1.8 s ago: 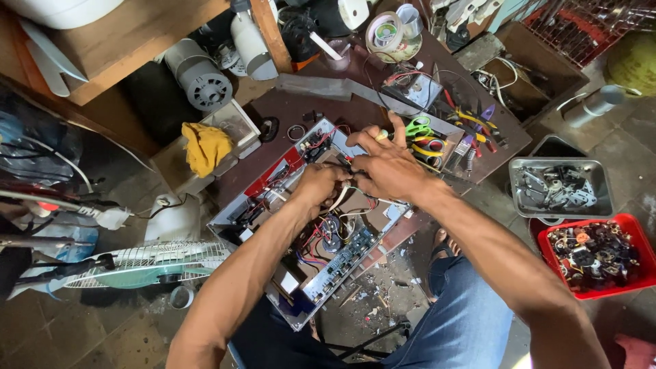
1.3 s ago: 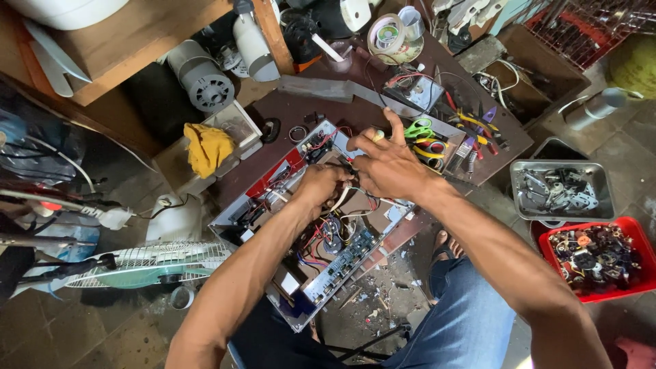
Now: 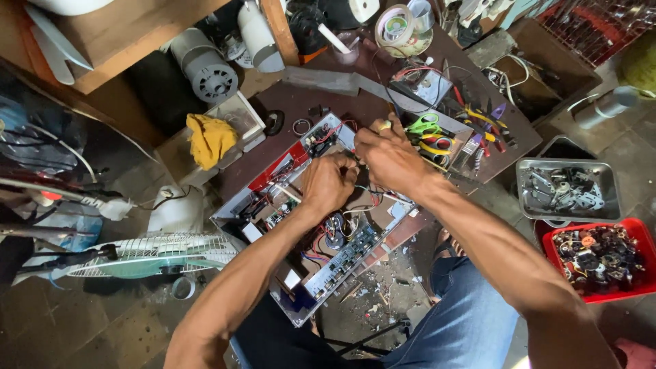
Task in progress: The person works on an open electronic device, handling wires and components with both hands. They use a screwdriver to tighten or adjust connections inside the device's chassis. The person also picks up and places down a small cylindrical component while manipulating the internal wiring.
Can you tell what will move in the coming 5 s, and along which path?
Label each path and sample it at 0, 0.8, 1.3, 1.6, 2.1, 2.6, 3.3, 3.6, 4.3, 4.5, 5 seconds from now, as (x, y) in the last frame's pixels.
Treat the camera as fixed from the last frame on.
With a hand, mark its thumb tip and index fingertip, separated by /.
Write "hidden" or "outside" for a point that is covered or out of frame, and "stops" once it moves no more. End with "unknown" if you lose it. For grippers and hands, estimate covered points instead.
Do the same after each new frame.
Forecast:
left hand: (354, 174)/(359, 170) (351, 181)/(348, 179) (355, 179)/(353, 180) (351, 176)/(351, 180) (353, 172)/(353, 166) (361, 173)/(360, 172) (353, 168)/(351, 175) (354, 165)/(351, 170) stops
right hand: (370, 170)/(367, 163) (353, 163)/(351, 156) (355, 167)/(356, 168) (352, 167)/(353, 167) (359, 166)/(359, 161) (365, 166)/(366, 158) (363, 178)/(370, 166) (356, 175)/(367, 164) (360, 166)/(367, 165) (361, 166)/(368, 162) (359, 164)/(366, 159)

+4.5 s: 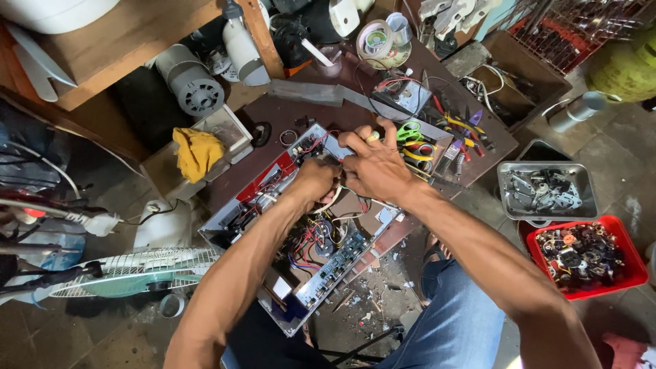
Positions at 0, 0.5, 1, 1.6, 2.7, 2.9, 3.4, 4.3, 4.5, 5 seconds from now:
left hand: (341, 170)/(340, 179) (341, 168)/(341, 179) (341, 176)/(341, 180) (341, 182)/(346, 181) (343, 188)/(338, 184) (337, 184)/(340, 187) (341, 184)/(341, 185) (341, 177)/(346, 182) (344, 165)/(345, 179) (350, 171)/(347, 180)
right hand: (348, 174)/(354, 170) (346, 172)/(353, 166) (346, 175)/(356, 174) (349, 170)/(355, 166) (348, 176)/(345, 174) (346, 175)/(347, 172) (346, 178)/(346, 175) (348, 166)/(345, 162) (404, 124)/(399, 108) (459, 144)/(457, 137)

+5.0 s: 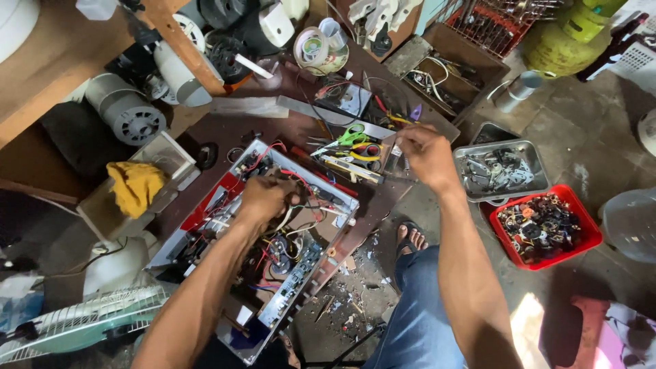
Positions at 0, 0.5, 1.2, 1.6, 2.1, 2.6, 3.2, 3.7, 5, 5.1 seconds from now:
yellow lighter: hidden hidden hidden hidden hidden (338, 158) (330, 158) (338, 143) (288, 194) (286, 199)
left hand: (293, 184)/(294, 193) (233, 189)/(235, 188) (152, 220)/(157, 225) (148, 227)/(154, 230) (139, 230)/(148, 237) (141, 231)/(150, 234) (151, 231)/(151, 229) (148, 233)/(150, 229) (122, 248)/(126, 245) (122, 247)/(125, 244)
right hand: (397, 142)/(395, 136) (397, 157)/(405, 169) (386, 179)/(387, 164) (378, 179)/(376, 177) (375, 178)/(376, 161) (366, 151)/(367, 142) (339, 169)/(346, 166) (350, 146)/(353, 123) (299, 195)/(300, 202) (297, 202)/(299, 207)

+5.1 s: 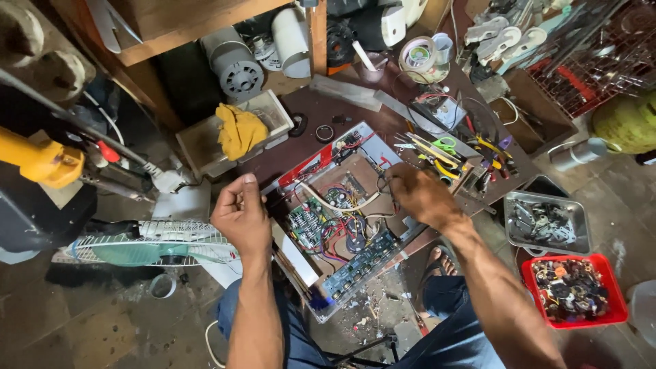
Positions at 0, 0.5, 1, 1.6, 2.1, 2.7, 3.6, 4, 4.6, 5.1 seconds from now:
yellow lighter: (393, 181) (392, 182) hidden hidden hidden (402, 181) (490, 174) (482, 174) (447, 174) (441, 170)
left hand: (248, 177)/(250, 175) (249, 178)/(251, 177) (250, 179)/(252, 178) (251, 180)/(254, 178) (251, 180)/(254, 178) (255, 180)/(257, 177) (381, 189)/(376, 191) (388, 182)/(383, 185) (345, 123)/(348, 129) (273, 153)/(275, 166)
right hand: (399, 188)/(394, 194) (391, 182)/(388, 182) (390, 177)/(390, 184) (403, 180)/(401, 186) (392, 179)/(388, 184) (403, 181)/(391, 177) (519, 160)/(505, 152) (506, 160)/(496, 154) (443, 182)/(443, 166) (449, 165)/(451, 159)

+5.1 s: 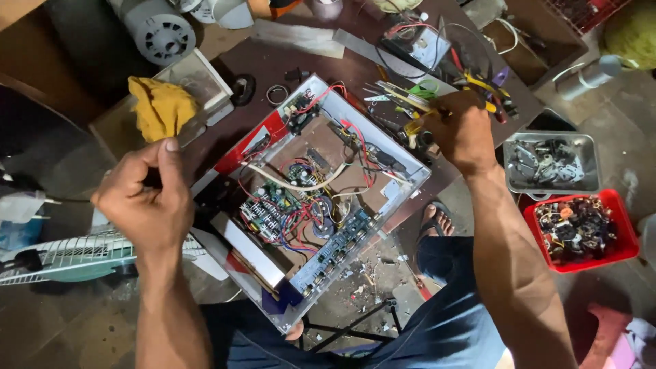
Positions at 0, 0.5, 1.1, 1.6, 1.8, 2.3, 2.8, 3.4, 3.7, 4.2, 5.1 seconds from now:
left hand: (167, 141)/(178, 156) (144, 156)/(166, 173) (127, 187)/(152, 204) (136, 230)/(150, 209) (137, 227)/(148, 203) (126, 200)/(136, 190) (146, 213)/(160, 192) (144, 201)/(157, 187) (144, 203)/(155, 188) (142, 200)/(160, 185) (141, 199)/(155, 186)
right hand: (425, 117)/(428, 108) (445, 134)/(442, 130) (416, 199)/(414, 190) (407, 203)/(409, 210) (411, 200)/(415, 207) (419, 207)/(423, 211) (462, 162)/(423, 147) (429, 140)/(384, 165) (429, 137)/(384, 147) (428, 139)/(383, 161) (425, 139)/(382, 147)

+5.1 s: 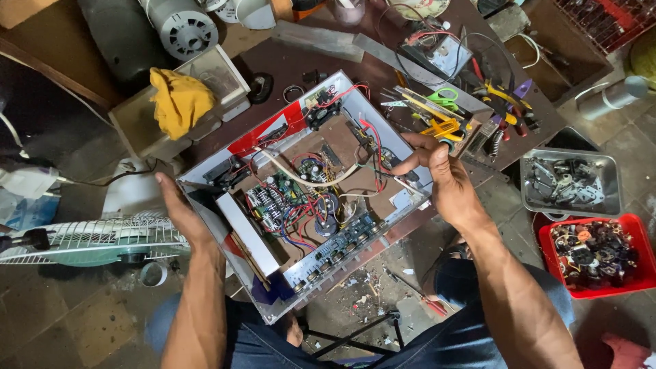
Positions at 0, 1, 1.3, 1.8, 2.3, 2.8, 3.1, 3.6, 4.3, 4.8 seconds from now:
right hand: (442, 142)/(395, 149) (442, 142)/(396, 147) (443, 143)/(394, 159) (444, 145)/(393, 161) (444, 147)/(391, 162) (446, 146)/(393, 158) (445, 148)/(391, 159) (446, 146)/(394, 150) (447, 147)/(391, 159) (448, 148)/(392, 160)

